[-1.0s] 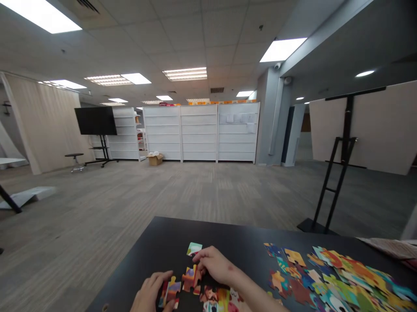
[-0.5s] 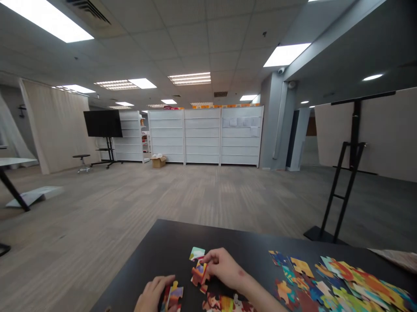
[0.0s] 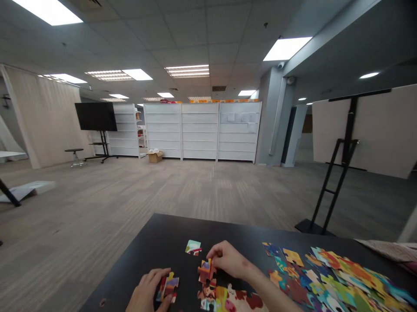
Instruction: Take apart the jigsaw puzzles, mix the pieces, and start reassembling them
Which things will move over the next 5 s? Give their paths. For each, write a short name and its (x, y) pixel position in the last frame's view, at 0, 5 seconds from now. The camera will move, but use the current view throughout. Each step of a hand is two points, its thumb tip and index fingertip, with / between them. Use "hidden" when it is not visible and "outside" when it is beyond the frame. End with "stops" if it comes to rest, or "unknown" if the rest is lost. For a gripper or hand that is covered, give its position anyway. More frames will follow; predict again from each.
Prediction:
orange and purple puzzle piece: (207, 271) (192, 268)
red, purple and orange puzzle piece: (168, 287) (181, 293)
left hand: (168, 291)/(171, 272) outside/(272, 306)
right hand: (215, 265)/(207, 263) outside

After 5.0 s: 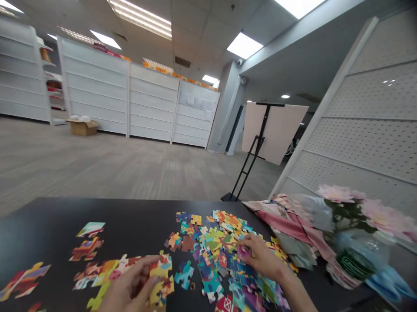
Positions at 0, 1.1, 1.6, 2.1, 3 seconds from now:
left hand: (156, 268)/(159, 258) (212, 267)/(220, 246) (200, 266)/(204, 262) (194, 271)/(208, 259) (190, 259)/(203, 243)
right hand: (246, 259)/(237, 247) (241, 258)/(235, 254) (236, 248)/(231, 238) (216, 267)/(207, 262) (229, 247)/(221, 229)

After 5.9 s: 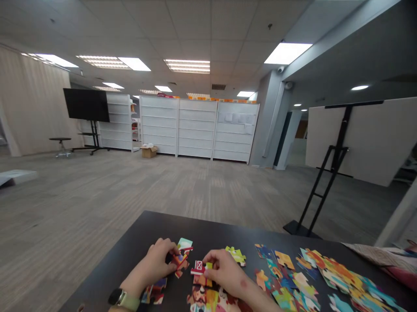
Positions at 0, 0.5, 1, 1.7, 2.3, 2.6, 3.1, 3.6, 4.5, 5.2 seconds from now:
orange and purple puzzle piece: (180, 263) (171, 265) (166, 262) (172, 263) (177, 269) (184, 268) (183, 270) (184, 269) hidden (178, 289)
left hand: (171, 266)/(178, 257) (162, 265)/(166, 260) (167, 248)/(172, 241) (167, 275)/(173, 261) (174, 288)/(179, 267) (186, 285)/(192, 265) (187, 286)/(191, 266) (191, 285)/(190, 269) (176, 293)/(183, 282) (179, 307)/(185, 294)
right hand: (207, 275)/(202, 268) (210, 280)/(205, 272) (217, 267)/(207, 270) (201, 287)/(201, 274) (206, 287)/(201, 276) (205, 288)/(201, 278) stops

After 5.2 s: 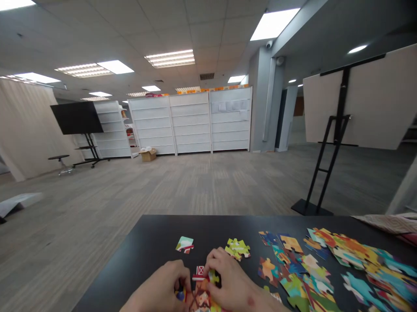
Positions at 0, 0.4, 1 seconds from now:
left hand: outside/(188, 297) (182, 303)/(192, 298) (164, 258)/(173, 255)

